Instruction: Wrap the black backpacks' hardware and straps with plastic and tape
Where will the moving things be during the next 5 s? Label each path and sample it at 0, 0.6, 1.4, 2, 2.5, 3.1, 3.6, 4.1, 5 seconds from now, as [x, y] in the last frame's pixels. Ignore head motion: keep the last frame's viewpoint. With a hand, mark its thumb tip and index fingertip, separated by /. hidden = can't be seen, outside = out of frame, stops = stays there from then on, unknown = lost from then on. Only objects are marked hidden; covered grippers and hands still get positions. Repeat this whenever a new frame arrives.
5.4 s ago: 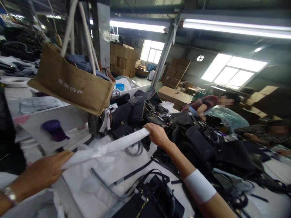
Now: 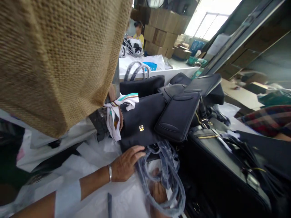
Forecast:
left hand: [134, 163]/[144, 153] [116, 164]/[119, 155] outside outside outside outside outside outside unknown
right hand: [144, 189]/[145, 180] outside outside outside outside outside outside outside unknown

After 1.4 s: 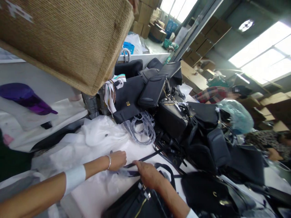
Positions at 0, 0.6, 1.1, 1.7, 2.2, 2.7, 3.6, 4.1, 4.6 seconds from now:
clear plastic strap sleeve: [124, 172] [112, 176] [107, 178] [126, 171] [129, 172] [137, 175] outside outside outside
left hand: [125, 164]/[124, 167] [105, 175]/[108, 172] [106, 187]/[111, 186] [125, 173]/[125, 174] [128, 171]/[128, 173] [143, 183]/[142, 173] outside unknown
right hand: [144, 175]/[134, 163] [160, 163]/[156, 162] [154, 170]/[150, 167] [136, 169]/[136, 168] [138, 173]/[136, 172] [146, 185]/[147, 188] outside outside outside

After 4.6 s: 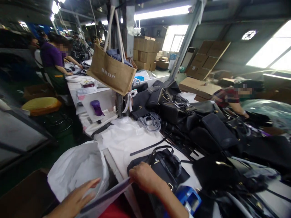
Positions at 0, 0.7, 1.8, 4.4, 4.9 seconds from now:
black backpack with gold zipper: [157, 176] [157, 176] [157, 176] [157, 176] [149, 185]
clear plastic strap sleeve: [107, 197] [124, 172] [125, 175] [152, 184] [159, 173]
left hand: [100, 188]/[104, 176] [127, 169]/[125, 174] [123, 172]/[122, 176] unknown
right hand: [133, 179]/[133, 180] [142, 168]/[143, 168] [147, 169]/[149, 169] [160, 190]/[159, 187] [162, 178]/[163, 176]

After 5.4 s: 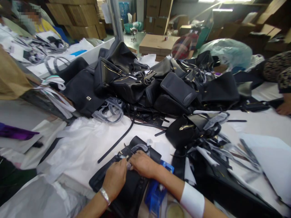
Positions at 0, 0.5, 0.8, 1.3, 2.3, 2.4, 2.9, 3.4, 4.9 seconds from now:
black backpack with gold zipper: [127, 185] [135, 173] [138, 170] [140, 169] [138, 164] [139, 165] [138, 162] [135, 162] [137, 158]
clear plastic strap sleeve: [129, 165] [136, 154] [140, 152] [144, 150] [146, 153] [145, 154] [142, 153] [136, 153] [137, 146]
left hand: [124, 165]/[126, 168] [132, 155]/[134, 157] [136, 152]/[137, 155] [140, 150]/[142, 152] [142, 152]/[144, 153] [141, 152]/[143, 153] [140, 151]/[139, 155] [134, 153]/[133, 156] [134, 146]/[135, 148]
right hand: [131, 167]/[131, 166] [140, 157]/[135, 147] [147, 155]/[144, 152] [148, 155]/[146, 150] [148, 158]/[146, 158] [148, 157]/[146, 154] [146, 153]/[144, 152] [142, 151]/[139, 150] [143, 146]/[141, 146]

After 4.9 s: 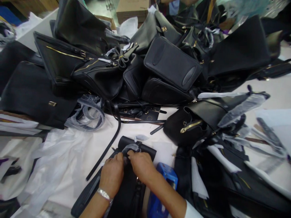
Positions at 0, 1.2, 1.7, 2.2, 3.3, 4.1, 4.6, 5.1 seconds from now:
black backpack with gold zipper: [123, 186] [126, 186] [126, 169] [111, 186] [112, 195] [111, 194] [112, 195] [114, 193]
clear plastic strap sleeve: [126, 159] [117, 184] [146, 67] [146, 104] [164, 105] [164, 105] [166, 105] [167, 106]
clear plastic strap sleeve: hidden hidden [138, 68] [143, 100] [158, 101] [160, 102] [161, 101] [164, 102]
left hand: [120, 160]/[123, 162] [126, 158]/[126, 160] [132, 153]/[129, 159] [130, 149]/[127, 152] [132, 158]/[141, 153] [136, 162]/[138, 166] [136, 161]/[138, 157] [136, 156]/[136, 158]
right hand: [133, 158]/[130, 157] outside [127, 80]/[131, 86] [125, 158]/[128, 151] [144, 164]/[145, 167] [139, 164]/[137, 157] [142, 164]/[140, 160] [143, 164]/[141, 157]

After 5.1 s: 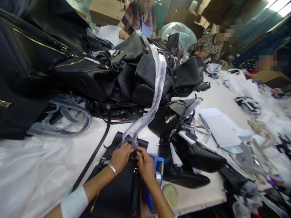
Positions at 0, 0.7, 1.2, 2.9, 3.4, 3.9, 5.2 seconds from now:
black backpack with gold zipper: [117, 187] [120, 183] [119, 185] [115, 189] [118, 185] [120, 181] [108, 193]
left hand: [132, 149]/[132, 152] [133, 152]/[132, 157] [131, 155]/[133, 155] [116, 154]/[118, 150] unknown
right hand: [140, 153]/[137, 149] [139, 155]/[136, 155] [139, 156]/[136, 152] [124, 153]/[121, 150] unknown

